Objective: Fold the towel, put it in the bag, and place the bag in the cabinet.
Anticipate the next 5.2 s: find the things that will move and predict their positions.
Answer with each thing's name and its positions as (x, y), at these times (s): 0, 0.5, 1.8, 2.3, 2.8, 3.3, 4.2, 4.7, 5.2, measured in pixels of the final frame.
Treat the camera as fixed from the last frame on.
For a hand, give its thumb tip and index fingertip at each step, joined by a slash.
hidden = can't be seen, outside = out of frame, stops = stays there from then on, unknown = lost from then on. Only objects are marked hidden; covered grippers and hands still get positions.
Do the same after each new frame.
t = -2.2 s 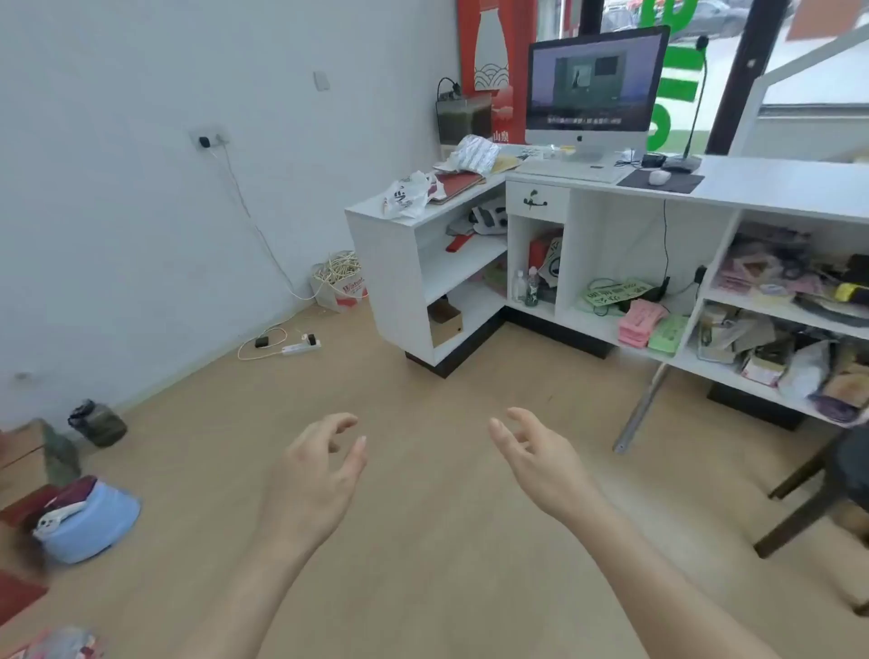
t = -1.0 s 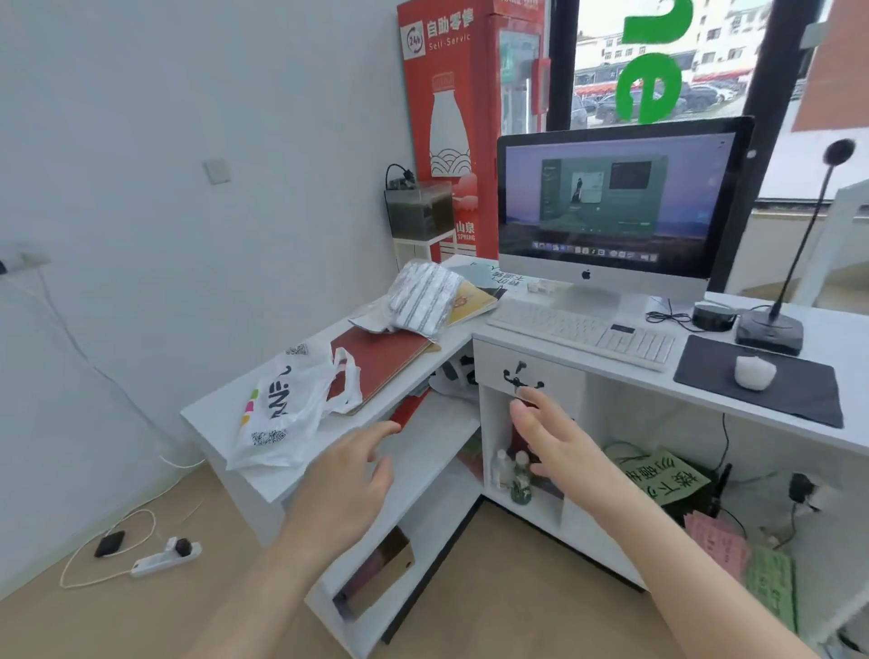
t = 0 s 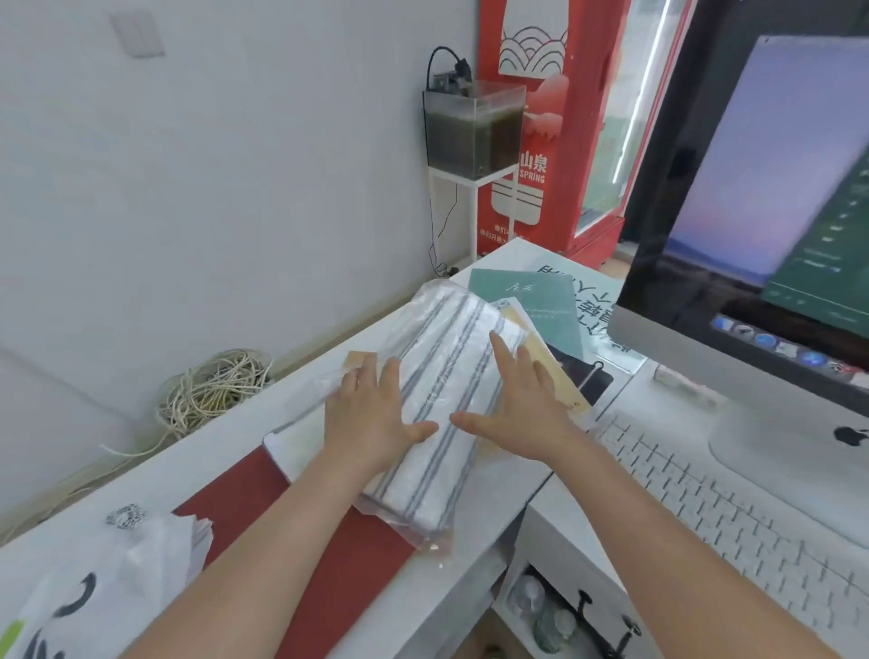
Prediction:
striped towel in clear plastic wrap: (437, 401) (442, 378) (469, 346) (440, 397) (439, 380) (457, 336) (229, 595) outside outside
white SANFU plastic bag: (95, 598) (95, 598) (95, 598) (95, 598) (95, 598) (95, 598) outside outside outside
left hand: (436, 419)/(392, 353) (447, 376)/(435, 307) (467, 334)/(412, 280) (442, 421)/(403, 353) (464, 407)/(422, 358) (485, 347)/(451, 341) outside outside outside
right hand: (449, 411)/(497, 327) (468, 304)/(508, 293) (485, 286)/(490, 270) (454, 423)/(460, 355) (460, 432)/(475, 375) (468, 390)/(474, 314) outside/(251, 581) outside outside

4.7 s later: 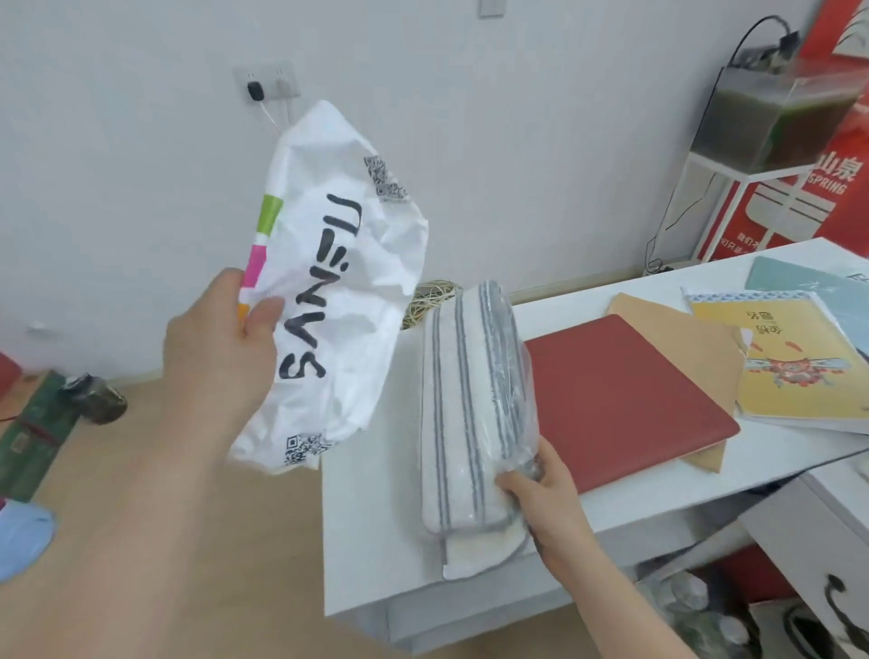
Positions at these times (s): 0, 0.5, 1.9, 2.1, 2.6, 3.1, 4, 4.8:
striped towel in clear plastic wrap: (475, 421) (481, 513) outside outside outside (452, 653) (440, 620) outside
white SANFU plastic bag: (333, 292) (453, 340) (491, 518) (612, 584) outside (440, 573) (451, 566) (445, 603)
left hand: (265, 290)/(257, 296) (400, 337)/(351, 269) (494, 589)/(446, 466) outside/(531, 504) outside (436, 579)/(403, 523) (453, 593)/(440, 525) (547, 517)/(555, 478)
right hand: (505, 482)/(503, 434) (517, 479)/(515, 421) (508, 547)/(574, 476) (614, 658)/(691, 554) outside (454, 572)/(480, 518) (509, 623)/(517, 574) (774, 607)/(788, 519)

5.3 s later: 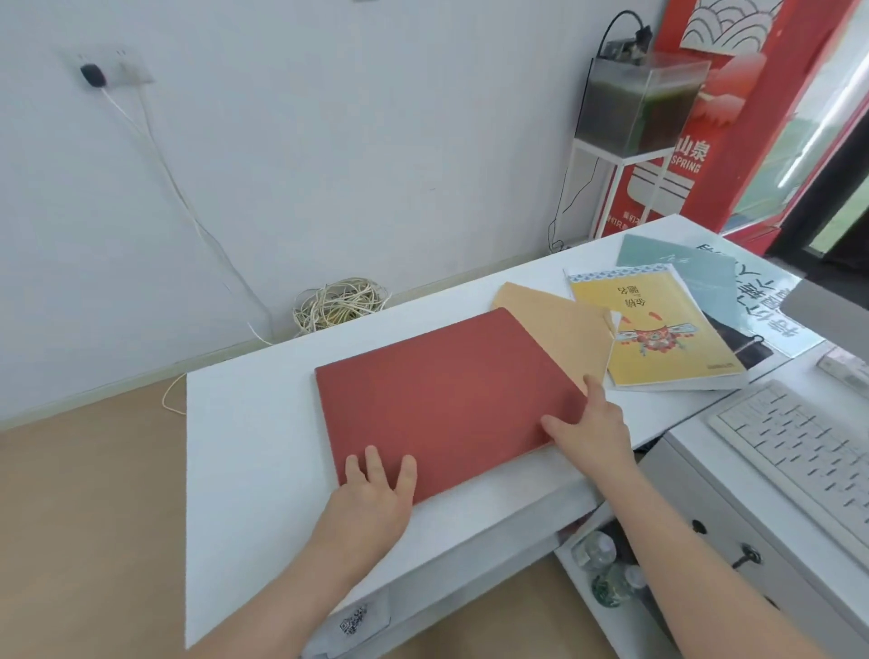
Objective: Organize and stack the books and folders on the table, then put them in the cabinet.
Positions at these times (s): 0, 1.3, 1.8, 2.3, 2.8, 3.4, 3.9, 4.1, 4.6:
large red folder: (448, 401) (324, 443) (325, 449) (408, 411) stops
brown paper envelope: (563, 333) (563, 333) (511, 358) (486, 369) (326, 443) (316, 439) (355, 374) stops
yellow illustrated booklet: (654, 327) (654, 327) (654, 327) (654, 327) (654, 327) (654, 327) (651, 321) (657, 323) (580, 338)
left hand: (337, 562)/(367, 496) (254, 537)/(226, 522) (363, 473)/(348, 437) (440, 390)/(453, 336) (265, 501)/(248, 438) (399, 439)/(408, 409) (633, 359)/(607, 335) (629, 359)/(599, 333) (595, 365)/(576, 341)
right hand: (548, 420)/(584, 379) (388, 521)/(350, 451) (506, 430)/(486, 388) (531, 427)/(499, 422) (391, 466)/(387, 455) (512, 413)/(506, 361) (666, 356)/(700, 324) (700, 330)/(712, 321) (601, 364)/(583, 345)

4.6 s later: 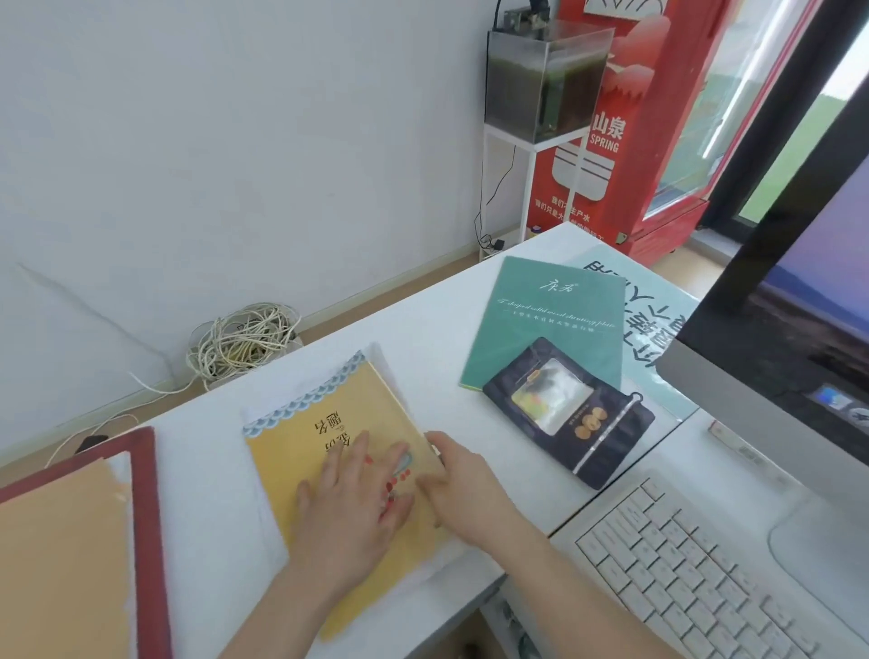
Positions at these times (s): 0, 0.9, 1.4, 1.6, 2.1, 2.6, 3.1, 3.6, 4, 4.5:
yellow illustrated booklet: (353, 489) (399, 429) (399, 429) (399, 429) (399, 429) outside outside hidden hidden outside
green A4 book: (546, 323) (555, 310) (405, 286) (357, 402) (335, 483) (344, 493) (359, 652) outside outside outside
left hand: (409, 494)/(403, 443) (500, 338)/(485, 344) (325, 336)/(316, 317) (295, 485)/(293, 469) (291, 569)/(277, 558) (289, 594)/(259, 530) outside/(276, 657) outside outside outside
right hand: (428, 479)/(413, 447) (531, 429)/(581, 352) (535, 395)/(573, 353) (494, 402)/(477, 386) (427, 480)/(449, 477) (429, 508)/(446, 514) outside outside outside outside/(71, 646)

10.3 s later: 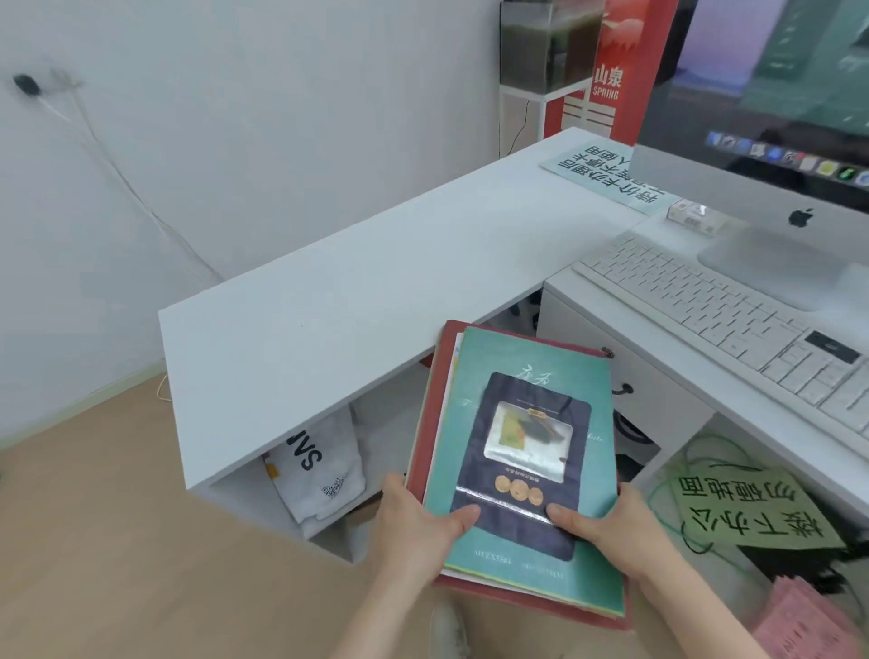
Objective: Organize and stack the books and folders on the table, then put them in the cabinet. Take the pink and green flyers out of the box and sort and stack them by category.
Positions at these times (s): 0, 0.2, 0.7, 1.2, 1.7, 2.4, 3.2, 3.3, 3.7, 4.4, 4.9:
large red folder: (530, 601) (537, 643) (478, 560) (458, 526) (451, 451) (444, 428) (442, 413) (444, 413) (437, 413) stops
green A4 book: (527, 462) (528, 492) (460, 467) (437, 449) (424, 394) (416, 381) (413, 368) (413, 368) (415, 376) stops
dark zip pouch with clear window: (525, 462) (524, 492) (453, 466) (434, 451) (420, 394) (412, 377) stops
left hand: (475, 508)/(419, 487) (478, 553)/(426, 531) (433, 514)/(404, 515) (416, 490)/(400, 481) (415, 425)/(401, 433) (420, 444)/(394, 409) (411, 437)/(433, 404) (415, 434)/(434, 401) (436, 415)/(442, 409) (425, 573)/(440, 552) (376, 523)/(376, 501)
right hand: (536, 514)/(583, 498) (543, 543)/(588, 523) (470, 486)/(513, 470) (466, 457)/(477, 442) (447, 392)/(459, 383) (484, 402)/(478, 396) (464, 422)/(458, 384) (462, 422)/(459, 384) (484, 410)/(484, 378) (472, 515)/(469, 516) (422, 512)/(432, 499)

